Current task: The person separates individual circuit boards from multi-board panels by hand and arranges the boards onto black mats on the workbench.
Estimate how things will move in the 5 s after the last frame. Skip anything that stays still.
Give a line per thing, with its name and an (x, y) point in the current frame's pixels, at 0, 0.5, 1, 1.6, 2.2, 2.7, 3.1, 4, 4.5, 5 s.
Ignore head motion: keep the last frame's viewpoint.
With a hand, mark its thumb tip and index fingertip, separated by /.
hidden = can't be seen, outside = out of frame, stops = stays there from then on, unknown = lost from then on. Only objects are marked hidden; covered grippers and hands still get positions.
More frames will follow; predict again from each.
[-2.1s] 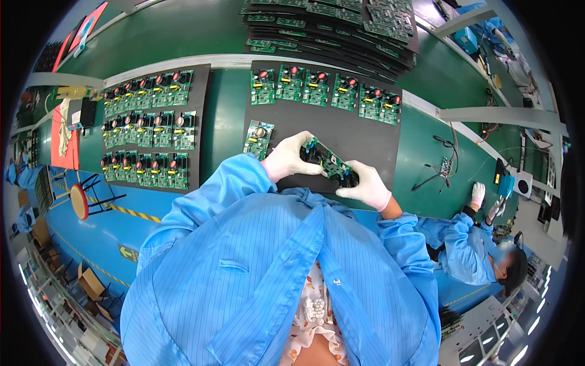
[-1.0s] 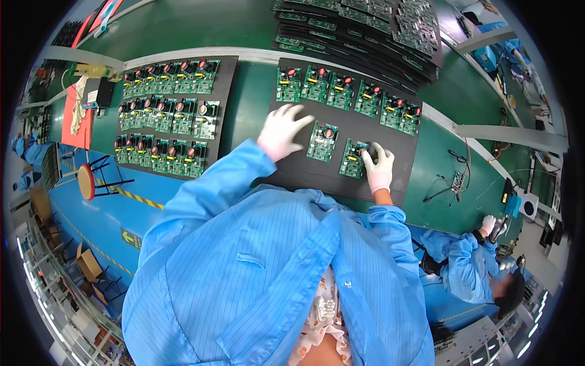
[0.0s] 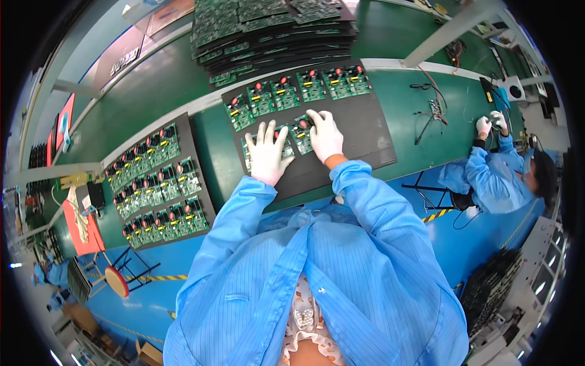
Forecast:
green multi-board circuit panel: hidden hidden hidden (491, 202) (491, 202) (491, 202) (484, 200) (498, 213) (500, 232) (473, 271)
left hand: (284, 152)/(287, 130) (356, 217)/(357, 213) (422, 222)/(422, 219) (470, 257)/(468, 257) (487, 243)/(486, 241) (491, 239)/(489, 237) (485, 214)/(485, 208) (486, 202)/(479, 200) (480, 236)/(477, 235) (457, 284)/(454, 281)
right hand: (315, 130)/(311, 115) (373, 231)/(374, 234) (487, 276)/(489, 272) (519, 269)/(521, 267) (483, 251)/(481, 250) (488, 222)/(486, 221) (478, 215)/(479, 212) (499, 221)/(497, 219) (503, 238)/(501, 237) (481, 259)/(478, 259)

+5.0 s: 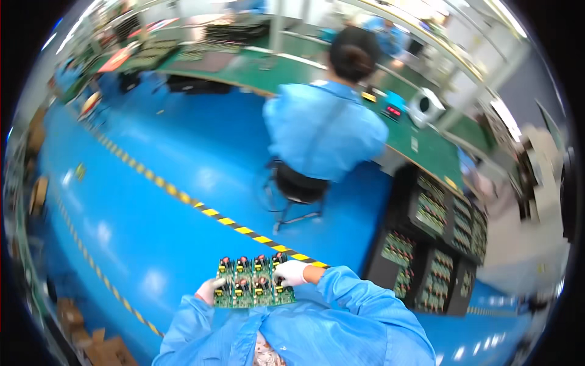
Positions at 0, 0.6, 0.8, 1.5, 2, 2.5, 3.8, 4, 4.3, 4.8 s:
green multi-board circuit panel: (254, 281) (156, 168) (164, 131) (207, 77) (217, 75) (216, 70) (208, 73) (207, 71) (208, 70) (201, 73)
left hand: (222, 285)/(224, 282) (137, 179)/(132, 173) (144, 145)/(140, 142) (196, 85)/(195, 88) (200, 69)/(198, 68) (210, 67)/(212, 69) (211, 67)/(213, 70) (205, 71)/(209, 72) (196, 82)/(201, 83) (194, 79)/(200, 79)
right hand: (285, 284)/(281, 280) (194, 174)/(189, 170) (197, 138)/(193, 134) (225, 64)/(224, 64) (230, 60)/(229, 61) (230, 59)/(229, 58) (221, 73)/(222, 72) (219, 72)/(220, 71) (217, 67)/(218, 66) (223, 74)/(223, 72)

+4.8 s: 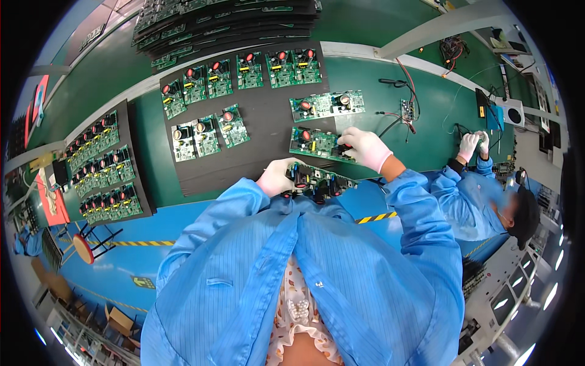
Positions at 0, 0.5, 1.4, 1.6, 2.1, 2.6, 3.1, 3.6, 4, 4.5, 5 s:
green multi-board circuit panel: (320, 183) (304, 166) (287, 187) (270, 184) (224, 184) (209, 191) hidden hidden hidden hidden hidden
small green circuit board: hidden hidden hidden hidden hidden hidden (231, 172) (215, 176) (216, 180) stops
small green circuit board: hidden hidden (273, 150) (277, 133) (269, 121) (269, 121) (269, 121) (269, 121) (275, 119) (263, 149) (226, 172)
small green circuit board: hidden hidden (315, 169) (303, 160) (273, 160) (273, 160) (273, 160) (273, 160) (277, 158) (274, 188) (246, 226)
small green circuit board: (342, 149) (352, 140) stops
left hand: (299, 186)/(298, 170) (287, 166)/(287, 154) (263, 191)/(267, 169) (239, 187)/(242, 168) (203, 191)/(196, 174) (194, 195)/(199, 174) (199, 183)/(200, 162) (201, 176)/(200, 159) (235, 166)/(232, 141) (266, 155)/(270, 141) (220, 168)/(229, 150)
right hand: (348, 150)/(342, 142) (333, 164)/(329, 148) (314, 166)/(316, 153) (305, 160)/(311, 148) (261, 178)/(266, 155) (232, 219)/(229, 194) (238, 164)/(253, 148) (230, 173)/(238, 154) (286, 151)/(290, 138) (284, 187)/(297, 168) (263, 227)/(260, 202)

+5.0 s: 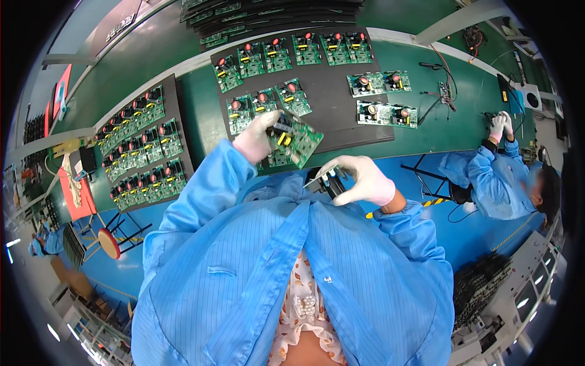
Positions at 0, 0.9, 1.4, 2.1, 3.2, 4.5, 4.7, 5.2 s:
small green circuit board: (295, 137) (326, 91) (327, 83) stops
small green circuit board: (329, 184) (310, 138) (309, 131) (309, 131) (309, 131) (309, 131) (309, 131) hidden
small green circuit board: (373, 113) (373, 113) (372, 114) (375, 135) (350, 133) (340, 124) stops
small green circuit board: (404, 116) (404, 116) (401, 116) (400, 133) (370, 125) hidden hidden (357, 126)
small green circuit board: (365, 84) (365, 84) (365, 84) (365, 84) (365, 84) (379, 112) (380, 118) (356, 92)
small green circuit board: (397, 81) (397, 81) (397, 81) (397, 81) (397, 81) (405, 127) (404, 135) (407, 108)
left hand: (291, 132)/(297, 117) (313, 103)/(317, 86) (352, 134)/(341, 112) (375, 150)/(360, 123) (345, 131)/(345, 115) (389, 113)/(371, 96) (393, 126)/(380, 104) (362, 78)/(353, 68)
right hand: (337, 191)/(330, 168) (310, 136)/(319, 126) (396, 119)/(399, 110) (395, 129)/(397, 111) (370, 120)/(376, 107) (403, 125)/(408, 110) (407, 148)/(404, 124) (407, 116)/(401, 103)

